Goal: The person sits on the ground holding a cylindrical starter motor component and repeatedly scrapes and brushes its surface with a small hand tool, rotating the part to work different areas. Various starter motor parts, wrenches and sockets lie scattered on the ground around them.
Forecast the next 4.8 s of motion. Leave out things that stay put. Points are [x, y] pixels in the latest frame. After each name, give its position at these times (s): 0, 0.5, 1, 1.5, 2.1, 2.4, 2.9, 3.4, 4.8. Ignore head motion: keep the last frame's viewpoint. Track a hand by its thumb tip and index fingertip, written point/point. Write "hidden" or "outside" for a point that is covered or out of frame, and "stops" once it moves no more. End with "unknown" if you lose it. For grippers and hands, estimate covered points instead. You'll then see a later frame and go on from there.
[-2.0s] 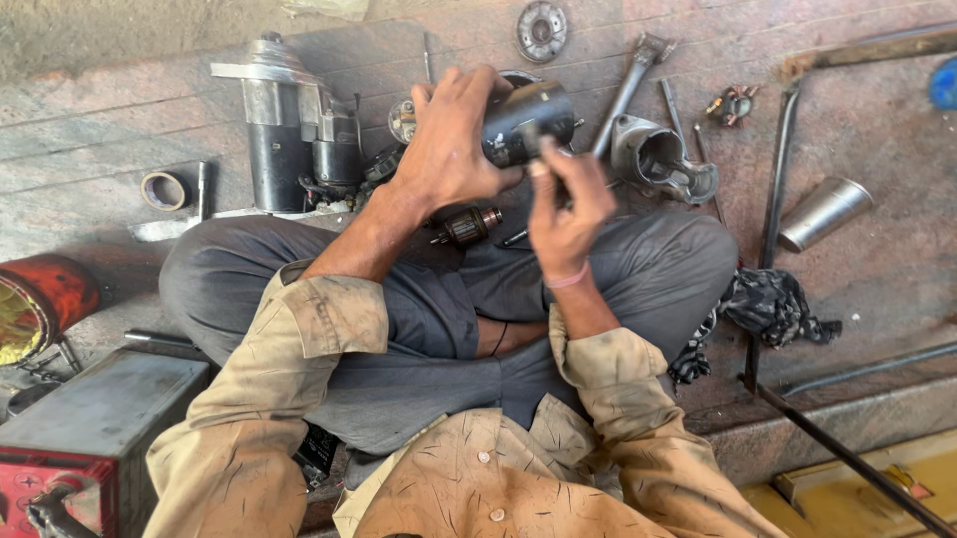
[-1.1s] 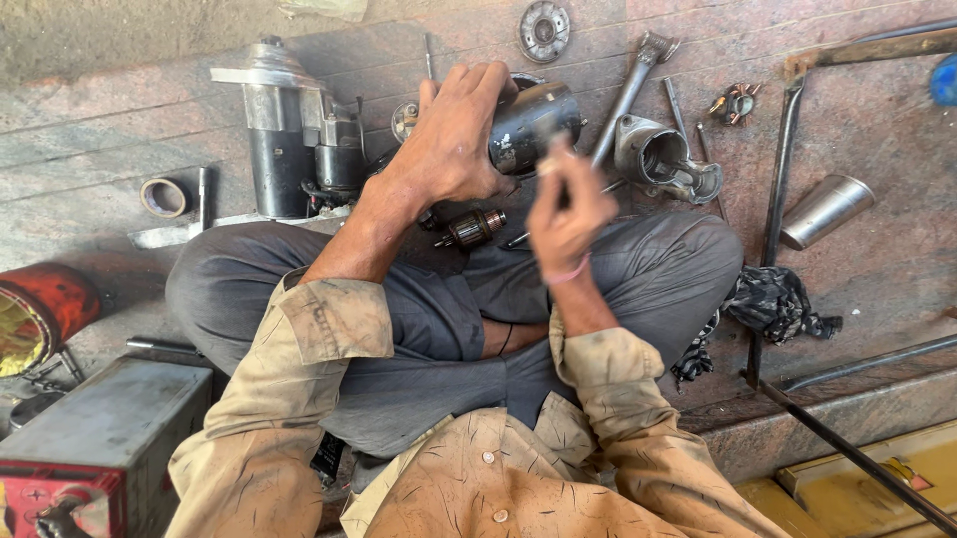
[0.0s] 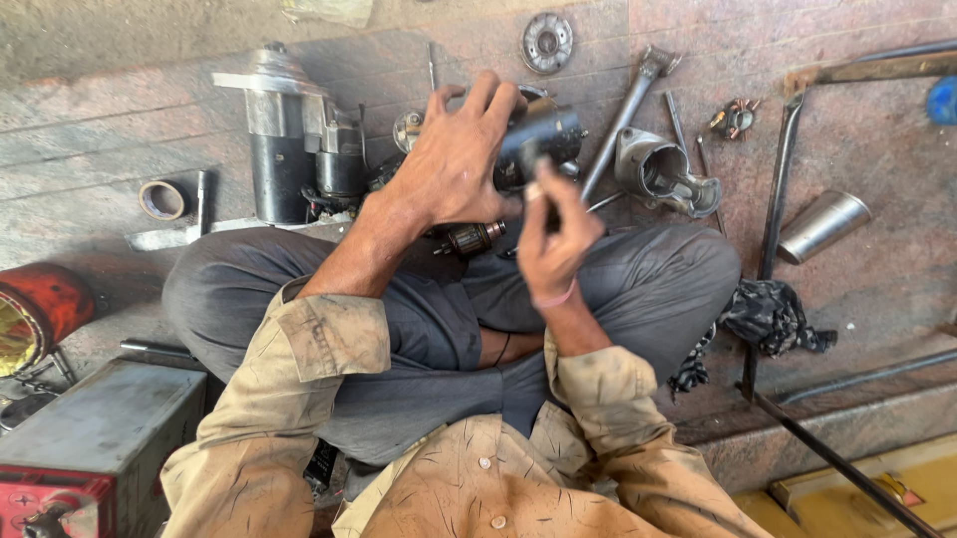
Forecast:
black cylindrical starter motor housing: [532, 143] [528, 156] [537, 156] [539, 154] [533, 156] [532, 153] [527, 152] [534, 167] [545, 171]
small flat metal scraper: [532, 164] [571, 150] [544, 168] [563, 163] [581, 157] [578, 157] [567, 148] [542, 172] [534, 188]
left hand: [514, 197]/[516, 104] [504, 197]/[522, 113] [500, 179]/[533, 94] [497, 182]/[532, 109] [503, 181]/[533, 110] [496, 185]/[529, 110] [492, 180]/[523, 111] [513, 211]/[532, 118] [530, 213]/[544, 134]
right hand: [544, 183]/[546, 161] [569, 175]/[577, 153] [566, 180]/[569, 155] [573, 181]/[578, 155] [584, 176]/[594, 157] [584, 176]/[589, 158] [573, 172]/[575, 152] [553, 190]/[558, 166] [548, 205]/[553, 185]

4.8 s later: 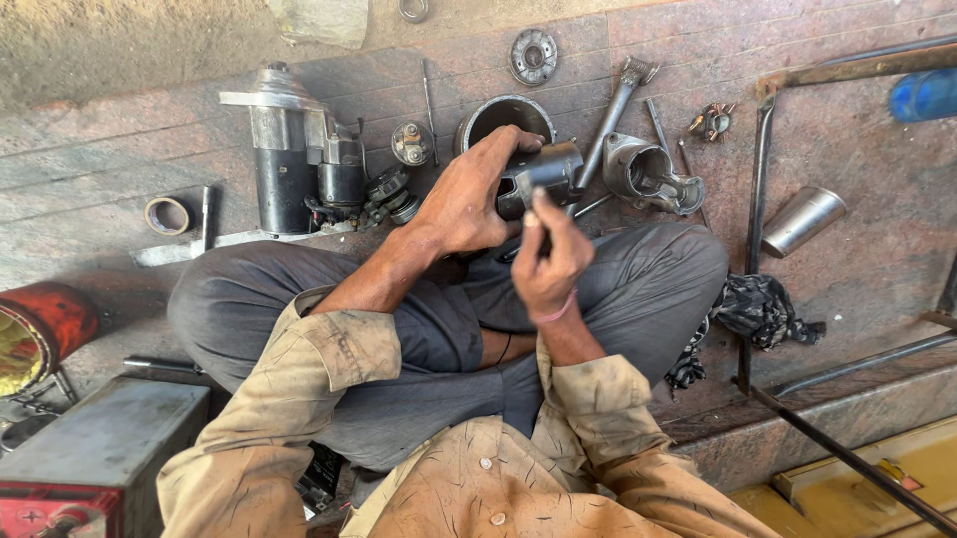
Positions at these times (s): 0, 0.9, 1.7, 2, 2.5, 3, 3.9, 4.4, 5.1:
black cylindrical starter motor housing: [537, 178] [542, 192] [548, 183] [550, 193] [549, 190] [549, 191] [541, 189] stops
small flat metal scraper: [526, 194] [565, 193] [531, 202] [575, 192] [552, 197] [568, 190] [543, 191] [514, 199] [559, 185]
left hand: [524, 219]/[534, 143] [524, 237]/[539, 155] [518, 214]/[542, 135] [505, 230]/[553, 144] [508, 230]/[545, 147] [508, 221]/[543, 150] [503, 224]/[536, 154] stops
right hand: [541, 210]/[545, 190] [568, 211]/[574, 191] [546, 216]/[551, 195] [583, 209]/[589, 189] [564, 215]/[567, 196] [572, 209]/[575, 188] [549, 213]/[552, 195] [518, 213]/[518, 193] [560, 205]/[566, 185]

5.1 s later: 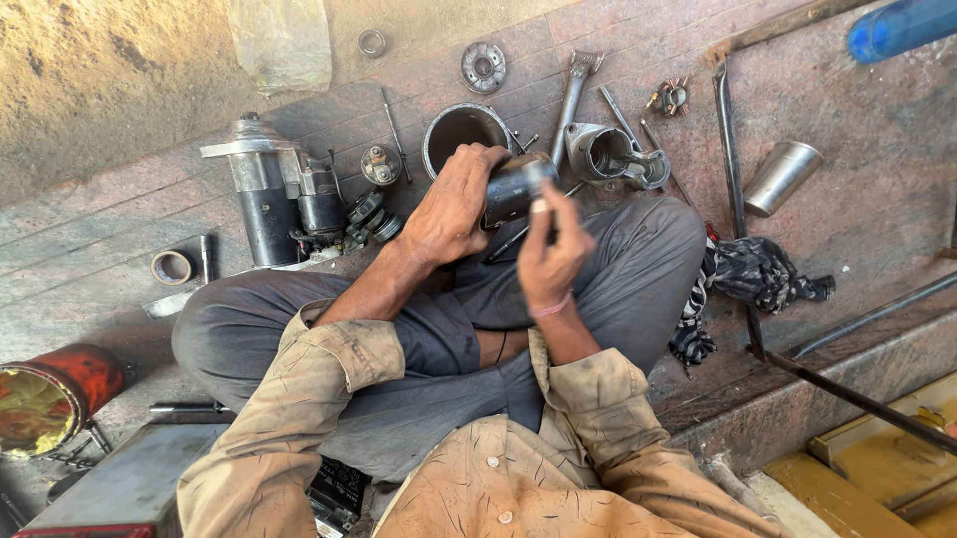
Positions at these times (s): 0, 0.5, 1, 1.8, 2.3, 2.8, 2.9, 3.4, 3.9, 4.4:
small flat metal scraper: [535, 182] [507, 194] [520, 188] [520, 185] [487, 199] [495, 199] [488, 198] [513, 185] [547, 176] [540, 176]
right hand: [539, 201]/[542, 181] [516, 213]/[518, 195] [523, 209]/[526, 190] [528, 203]/[528, 186] [500, 210]/[496, 193] [499, 214]/[497, 196] [499, 211]/[497, 193] [523, 204]/[522, 186] [550, 191]/[553, 175] [547, 192]/[548, 177]

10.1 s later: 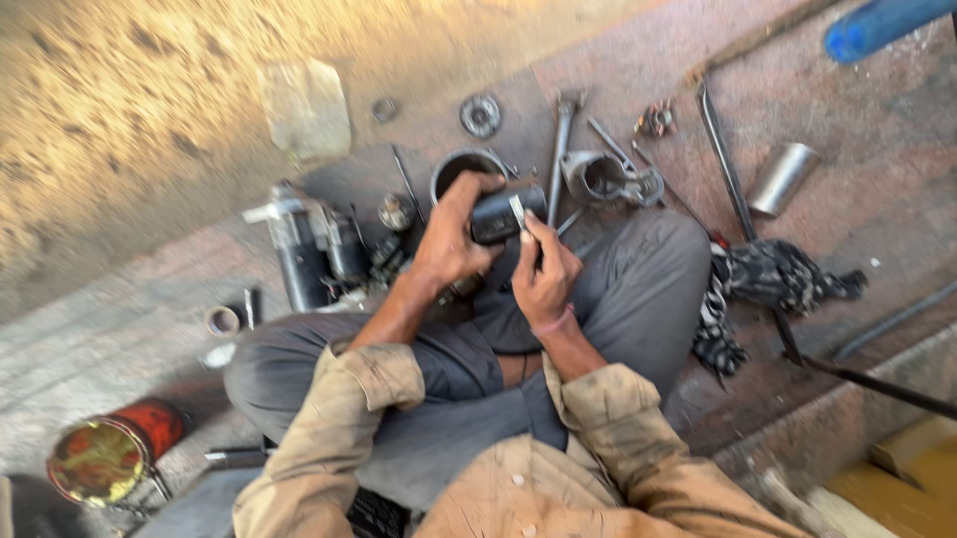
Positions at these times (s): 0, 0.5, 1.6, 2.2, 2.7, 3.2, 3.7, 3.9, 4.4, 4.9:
small flat metal scraper: [519, 215] [533, 203] [534, 211] [539, 209] [537, 216] [545, 209] [533, 216] [545, 211] [541, 205] [533, 215]
right hand: [533, 230]/[533, 215] [539, 219]/[541, 203] [546, 226]/[548, 213] [550, 227]/[550, 211] [549, 231]/[550, 214] [550, 232]/[550, 216] [549, 227]/[548, 213] [558, 223]/[557, 209] [550, 226]/[549, 211] [545, 229]/[544, 215]

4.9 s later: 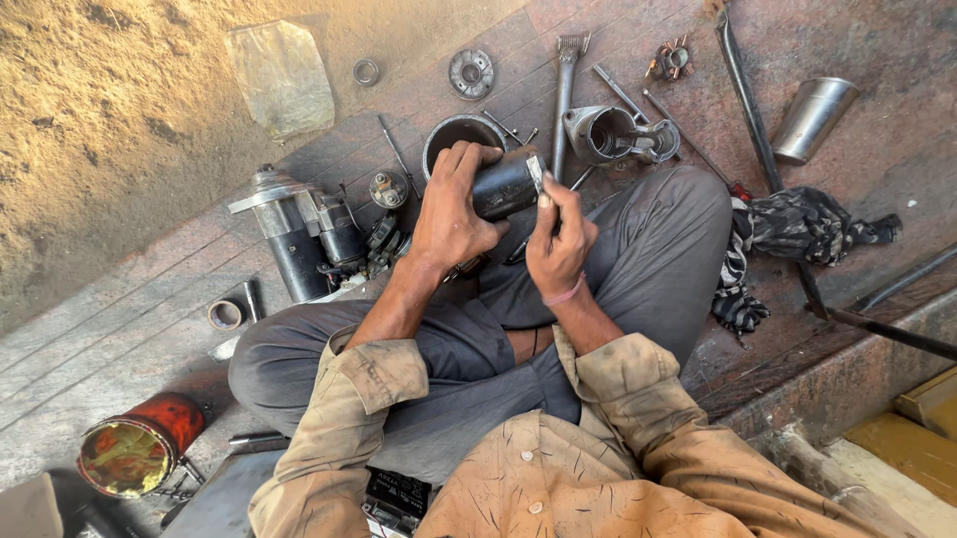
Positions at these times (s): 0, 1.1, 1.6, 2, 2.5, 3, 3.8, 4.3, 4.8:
small flat metal scraper: [537, 178] [533, 181] [553, 167] [527, 184] [552, 175] [539, 182] [519, 189] [524, 186] [539, 175]
left hand: [502, 225]/[494, 158] [503, 226]/[496, 158] [503, 227]/[496, 159] [502, 226]/[497, 157] [498, 228]/[503, 163] [511, 233]/[507, 176] [509, 223]/[497, 161] stops
right hand: [550, 192]/[549, 177] [551, 192]/[550, 178] [555, 191]/[555, 175] [546, 197]/[543, 177] [570, 189]/[567, 169] [554, 197]/[551, 181] stops

